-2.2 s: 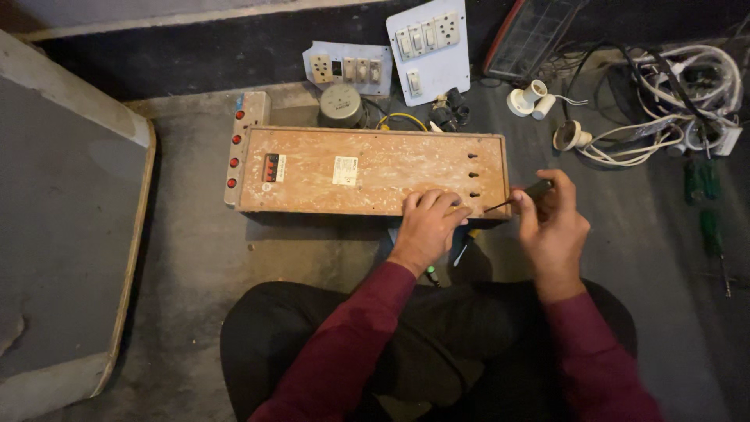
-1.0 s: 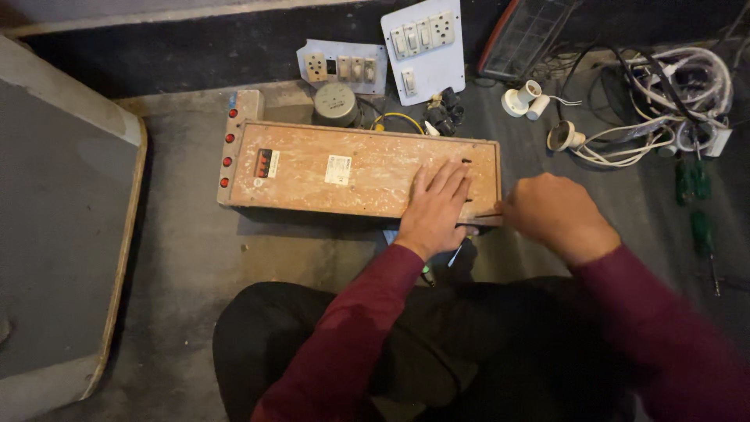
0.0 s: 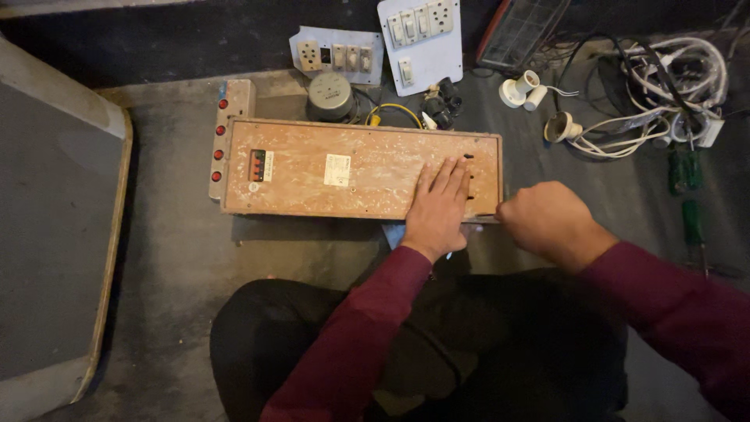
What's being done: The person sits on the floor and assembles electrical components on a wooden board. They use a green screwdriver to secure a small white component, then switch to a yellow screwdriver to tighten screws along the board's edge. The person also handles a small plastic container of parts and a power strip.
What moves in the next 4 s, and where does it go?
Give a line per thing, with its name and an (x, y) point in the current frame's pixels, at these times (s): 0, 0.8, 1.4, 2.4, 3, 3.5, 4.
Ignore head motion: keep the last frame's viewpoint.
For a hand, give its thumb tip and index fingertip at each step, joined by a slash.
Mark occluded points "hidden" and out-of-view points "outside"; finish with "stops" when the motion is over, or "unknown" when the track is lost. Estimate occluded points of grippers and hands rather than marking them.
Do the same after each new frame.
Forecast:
dark green-handled screwdriver: (505, 215) (500, 205) (499, 212) (514, 158) (505, 116) (506, 123) (509, 124)
left hand: (460, 233)/(465, 169) (470, 231)/(466, 166) (466, 235)/(467, 172) (477, 194)/(465, 155) (481, 176)/(459, 128) (483, 182)/(460, 135) (494, 186)/(464, 132)
right hand: (521, 226)/(524, 226) (505, 202)/(510, 196) (503, 212)/(506, 212) (510, 160)/(515, 153) (504, 118)/(511, 120) (510, 116)/(520, 122) (509, 114)/(526, 117)

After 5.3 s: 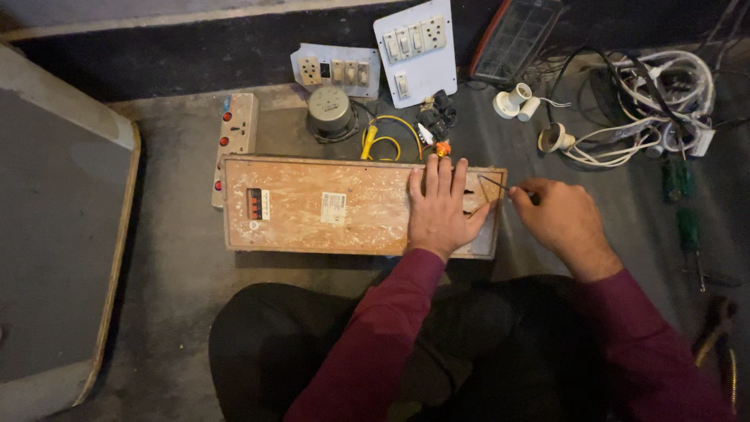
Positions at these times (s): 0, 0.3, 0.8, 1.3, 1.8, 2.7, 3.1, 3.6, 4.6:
long wooden speaker box: (363, 207) (364, 208) (364, 211) (365, 210) (366, 210) (369, 186) (369, 189) (369, 193) (377, 191)
dark green-handled screwdriver: (517, 191) (516, 192) (508, 194) (510, 197) (515, 197) (488, 207) (483, 209) (469, 209) (473, 205)
left hand: (489, 204)/(460, 158) (488, 207)/(460, 159) (491, 209)/(459, 162) (491, 208)/(462, 163) (491, 208)/(462, 164) (473, 200)/(476, 176) (484, 214)/(490, 192) (499, 225)/(510, 205) (307, 174)/(292, 148)
right hand: (514, 192)/(520, 189) (513, 193)/(520, 190) (505, 188)/(516, 202) (514, 212)/(515, 206) (514, 198)/(519, 196) (483, 213)/(489, 199) (487, 217)/(492, 204) (509, 228)/(509, 216) (472, 214)/(480, 205)

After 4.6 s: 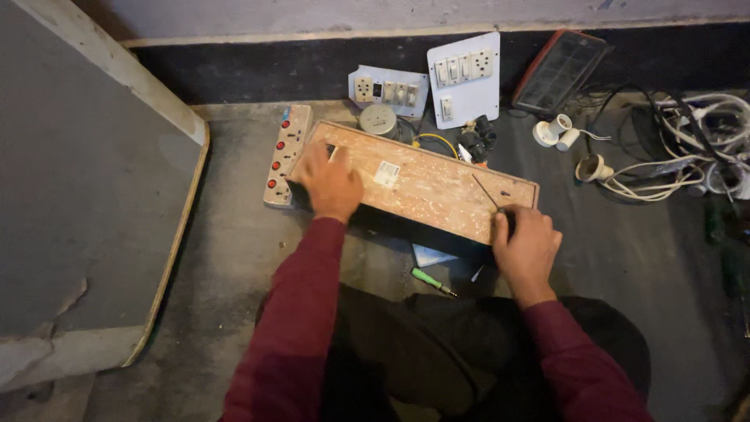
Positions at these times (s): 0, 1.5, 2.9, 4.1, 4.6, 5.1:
long wooden speaker box: (412, 191) (482, 166) stops
dark green-handled screwdriver: (499, 210) (412, 235) (389, 249) (387, 243) (392, 245) (420, 249)
left hand: (352, 172)/(342, 149) (390, 218)/(394, 190) (388, 217)/(392, 192) (386, 210)/(388, 191) stops
right hand: (497, 217)/(506, 211) (410, 240)/(412, 232) (380, 265)/(386, 249) (385, 253)/(382, 243) (388, 255)/(385, 240) (407, 251)/(409, 231)

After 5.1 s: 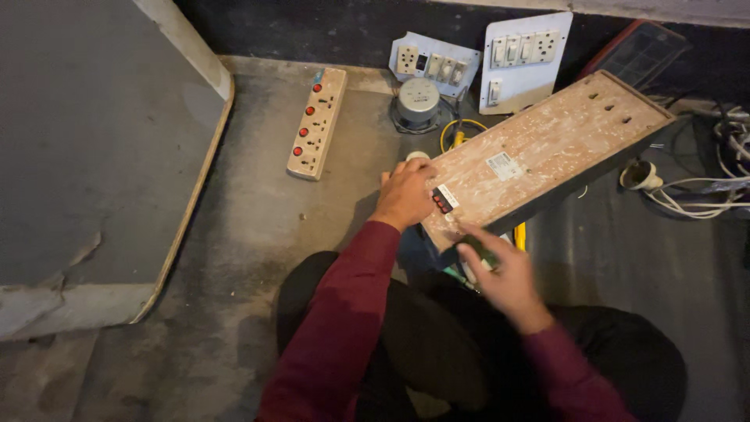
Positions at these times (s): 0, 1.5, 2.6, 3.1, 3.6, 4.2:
dark green-handled screwdriver: (477, 247) (480, 204) (473, 191) (444, 165) stops
left hand: (430, 199)/(437, 176) (449, 230)/(464, 193) (416, 189)/(406, 158) (412, 189)/(411, 180) stops
right hand: (462, 247)/(466, 225) (467, 199)/(489, 204) (462, 185)/(474, 186) (439, 158)/(446, 155) stops

